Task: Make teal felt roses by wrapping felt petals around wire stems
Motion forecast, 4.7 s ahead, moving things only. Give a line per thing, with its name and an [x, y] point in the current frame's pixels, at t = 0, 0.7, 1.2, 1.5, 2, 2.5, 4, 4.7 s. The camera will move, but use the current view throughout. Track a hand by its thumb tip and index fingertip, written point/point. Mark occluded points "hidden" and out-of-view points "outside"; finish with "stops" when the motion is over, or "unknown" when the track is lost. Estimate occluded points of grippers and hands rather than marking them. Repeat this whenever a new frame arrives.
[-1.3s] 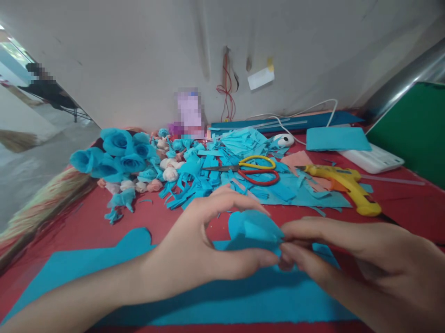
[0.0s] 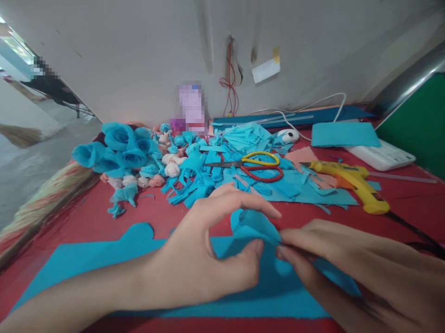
teal felt rose on a wire stem: [256, 231] [273, 217] [272, 223] [273, 222] [276, 224] [273, 223] [267, 222] [266, 222]
left hand: [257, 243]/[274, 225] [280, 251]/[290, 255] [280, 247]/[294, 261] [278, 246]/[296, 252] [277, 247]/[287, 253] [276, 241]/[280, 253] [273, 245]/[266, 254] [275, 251]/[274, 258]
right hand: [296, 248]/[271, 243] [297, 239]/[292, 242] [285, 243]/[278, 271] [278, 251]/[269, 278] [277, 249]/[274, 289] [270, 255]/[274, 297] [263, 251]/[262, 293] [263, 256]/[262, 297]

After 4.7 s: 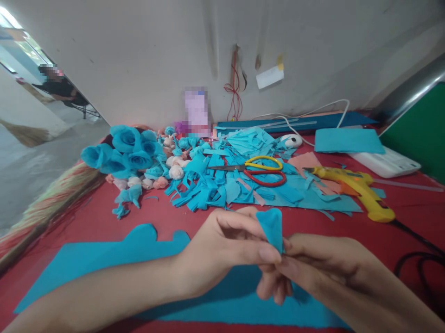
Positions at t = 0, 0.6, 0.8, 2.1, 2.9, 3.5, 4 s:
teal felt rose on a wire stem: [272, 228] [271, 227] [272, 227] [290, 258] [289, 265] [288, 259] [281, 261]
left hand: [282, 255]/[280, 263] [281, 254]/[279, 262] [288, 263]/[283, 252] [274, 245]/[288, 234] [270, 243]/[287, 243] [285, 261]/[290, 234] [270, 245]/[287, 241]
right hand: [268, 261]/[268, 302] [263, 256]/[264, 291] [267, 254]/[267, 281] [267, 246]/[260, 239] [268, 248]/[260, 240] [269, 246]/[253, 260] [267, 246]/[257, 237]

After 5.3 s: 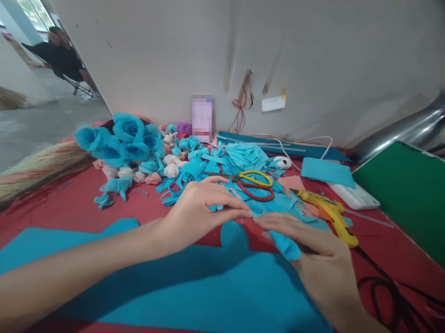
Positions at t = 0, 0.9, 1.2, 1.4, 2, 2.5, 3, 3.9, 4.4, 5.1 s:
teal felt rose on a wire stem: [284, 245] [273, 280] [276, 290] [274, 293] [278, 292] [279, 270] [269, 247] [264, 230] [266, 234] [264, 243]
left hand: [248, 212]/[248, 219] [277, 291]/[280, 260] [276, 289]/[282, 275] [276, 296]/[279, 280] [272, 285]/[272, 277] [275, 288]/[278, 257] [274, 268]/[273, 256] [270, 263]/[267, 263] [269, 267]/[269, 262] [271, 278]/[273, 260]
right hand: [268, 229]/[260, 230] [253, 266]/[256, 279] [252, 259]/[247, 274] [253, 257]/[251, 280] [257, 260]/[253, 287] [254, 254]/[247, 274] [251, 251]/[256, 278] [250, 256]/[242, 278] [251, 259]/[246, 279] [249, 254]/[253, 282]

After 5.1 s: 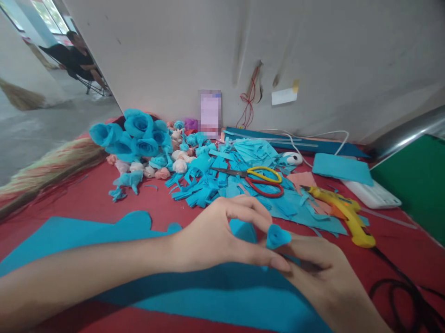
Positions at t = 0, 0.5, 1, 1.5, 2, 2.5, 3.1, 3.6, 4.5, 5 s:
teal felt rose on a wire stem: [277, 238] [279, 244] [278, 238] [281, 255] [281, 255] [262, 215] [228, 251] [244, 242] [354, 161] [352, 160]
left hand: [285, 272]/[287, 254] [289, 269]/[286, 263] [287, 272]/[289, 242] [277, 253]/[288, 253] [273, 258]/[292, 226] [177, 219]/[187, 219] [165, 237]/[166, 243] [171, 208]/[161, 211] [253, 195]/[261, 170] [259, 180]/[264, 163]
right hand: [261, 248]/[265, 276] [263, 250]/[267, 281] [261, 251]/[252, 273] [261, 243]/[251, 269] [262, 239]/[251, 252] [253, 247]/[247, 261] [228, 283]/[222, 297] [240, 264]/[233, 277] [344, 190]/[328, 192] [345, 183]/[340, 188]

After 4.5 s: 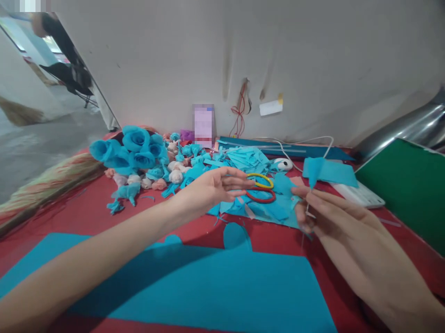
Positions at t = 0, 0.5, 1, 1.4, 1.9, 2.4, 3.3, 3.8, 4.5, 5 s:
teal felt rose on a wire stem: [314, 172] [314, 170] [266, 207] [349, 175] [371, 219] [342, 208] [306, 195] [337, 192] [319, 204] [275, 223]
left hand: [239, 203]/[245, 180] [242, 189]/[246, 174] [234, 178]/[241, 175] [225, 163]/[257, 162] [225, 167]/[267, 170] [228, 167]/[265, 171] [240, 184]/[277, 185] [241, 183]/[276, 181] [259, 214]/[271, 208] [280, 251]/[276, 255]
right hand: [307, 196]/[298, 198] [311, 190]/[308, 194] [267, 229]/[261, 242] [313, 199]/[308, 204] [298, 213]/[290, 214] unknown

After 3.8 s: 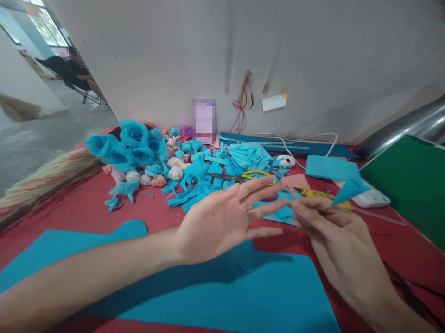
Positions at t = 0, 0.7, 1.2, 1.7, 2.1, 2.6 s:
teal felt rose on a wire stem: [349, 191] [329, 204] [280, 224] [280, 212] [280, 201] [305, 193]
left hand: [245, 182]/[283, 180] [264, 214]/[276, 208] [286, 254]/[282, 258] [272, 230]/[268, 236] [261, 212]/[263, 221] [263, 209]/[257, 219]
right hand: [293, 205]/[298, 211] [276, 215]/[282, 229] [262, 258]/[267, 264] [259, 237]/[267, 233] [268, 227]/[274, 224] [279, 216]/[287, 216]

